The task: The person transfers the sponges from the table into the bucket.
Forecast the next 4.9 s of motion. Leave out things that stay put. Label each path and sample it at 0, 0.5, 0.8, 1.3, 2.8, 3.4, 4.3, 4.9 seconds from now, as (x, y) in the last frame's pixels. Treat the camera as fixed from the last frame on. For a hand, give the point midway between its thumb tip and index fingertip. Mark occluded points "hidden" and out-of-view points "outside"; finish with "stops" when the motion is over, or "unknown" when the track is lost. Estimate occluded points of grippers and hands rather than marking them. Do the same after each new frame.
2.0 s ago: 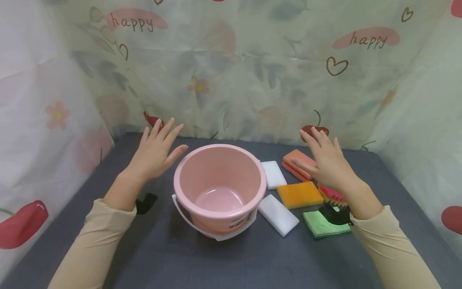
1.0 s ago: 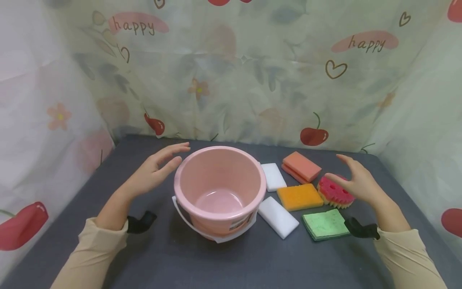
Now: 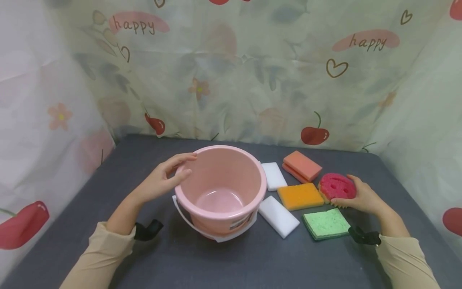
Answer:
round pink smiley sponge: (337, 188) (337, 187) (338, 187) (339, 183) (321, 160) (309, 156) (295, 155) (273, 158)
right hand: (336, 187) (336, 187) (337, 184) (339, 180) (322, 162) (312, 158) (300, 157) (280, 163)

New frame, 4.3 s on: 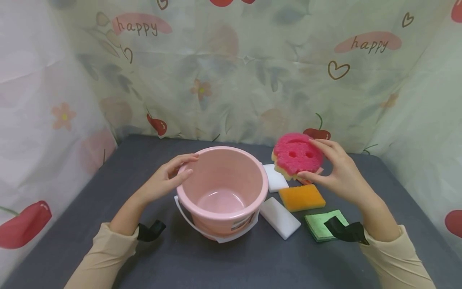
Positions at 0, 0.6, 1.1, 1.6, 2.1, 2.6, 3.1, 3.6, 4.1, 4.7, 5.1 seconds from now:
round pink smiley sponge: (297, 156) (276, 159) (259, 162) (245, 169) (236, 174) (231, 178) (228, 204) stops
right hand: (302, 158) (282, 164) (266, 167) (253, 173) (243, 177) (238, 181) (236, 180) (248, 175) (262, 169) (286, 159) (301, 160)

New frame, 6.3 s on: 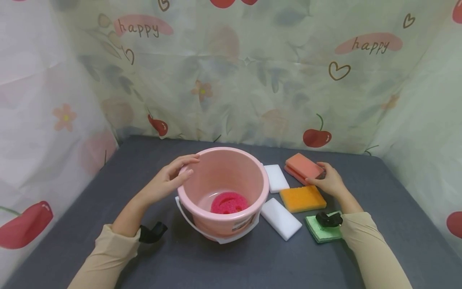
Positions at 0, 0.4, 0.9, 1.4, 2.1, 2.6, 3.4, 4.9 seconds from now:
salmon rectangular sponge: (305, 169) (305, 169) (305, 168) (306, 164) (306, 160) (307, 154) (306, 150) (284, 140)
right hand: (309, 170) (310, 168) (311, 167) (312, 162) (313, 158) (314, 154) (314, 151) (295, 145)

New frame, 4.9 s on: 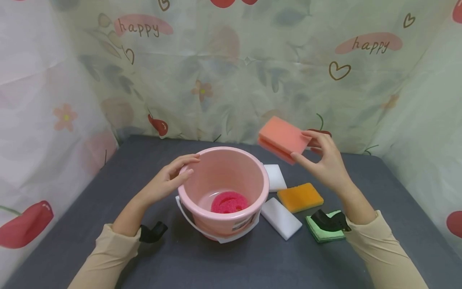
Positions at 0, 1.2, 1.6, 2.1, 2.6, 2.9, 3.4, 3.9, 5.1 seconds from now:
salmon rectangular sponge: (284, 140) (259, 148) (249, 151) (238, 160) (230, 166) (227, 171) (226, 171) (225, 173) (231, 193)
right hand: (295, 144) (275, 152) (266, 157) (255, 164) (246, 170) (244, 171) (243, 169) (241, 169) (260, 165)

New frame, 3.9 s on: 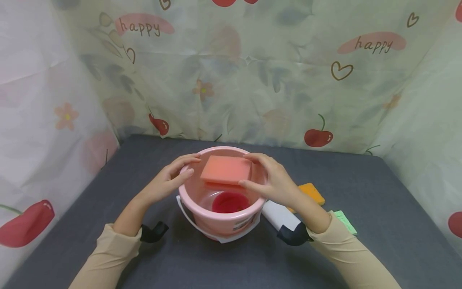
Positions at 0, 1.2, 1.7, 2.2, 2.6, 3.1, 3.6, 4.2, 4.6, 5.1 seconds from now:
salmon rectangular sponge: (226, 173) (232, 193) stops
orange-yellow rectangular sponge: (310, 193) (310, 193) (310, 193) (310, 193) (310, 193) (310, 193) (310, 193) (310, 193) (301, 199) (301, 199)
right hand: (243, 170) (261, 165) (276, 164) (289, 168) (296, 174) (301, 182) (303, 189) (303, 193) stops

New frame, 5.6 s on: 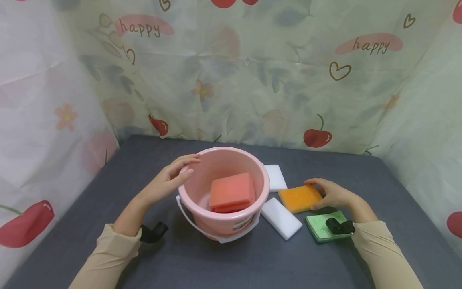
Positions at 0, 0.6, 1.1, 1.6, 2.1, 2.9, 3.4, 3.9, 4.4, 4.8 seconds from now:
orange-yellow rectangular sponge: (301, 197) (303, 193) (302, 185) (302, 177) (300, 168) (299, 157) (292, 153) (284, 153) (271, 156) (261, 160)
right hand: (304, 194) (306, 189) (306, 183) (307, 177) (305, 169) (305, 159) (299, 156) (292, 156) (279, 158) (270, 161)

